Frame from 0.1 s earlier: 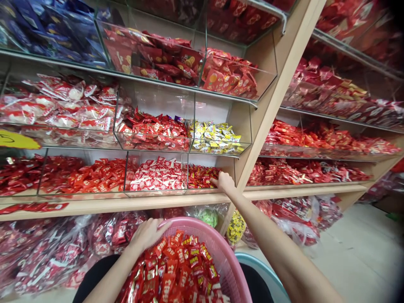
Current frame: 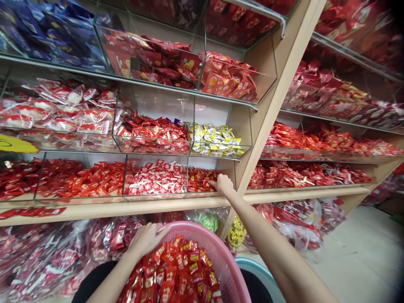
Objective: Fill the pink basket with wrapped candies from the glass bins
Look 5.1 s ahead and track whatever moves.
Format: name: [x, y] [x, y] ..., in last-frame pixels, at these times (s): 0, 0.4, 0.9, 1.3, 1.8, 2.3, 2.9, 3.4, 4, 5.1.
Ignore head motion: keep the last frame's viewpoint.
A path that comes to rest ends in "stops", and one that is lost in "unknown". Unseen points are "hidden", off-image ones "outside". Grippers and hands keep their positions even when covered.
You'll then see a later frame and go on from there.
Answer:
pink plastic basket of candies: [180, 276] [180, 271] [180, 272] [181, 277] [181, 286] [182, 285] [179, 291] [179, 296] [178, 300] [181, 278]

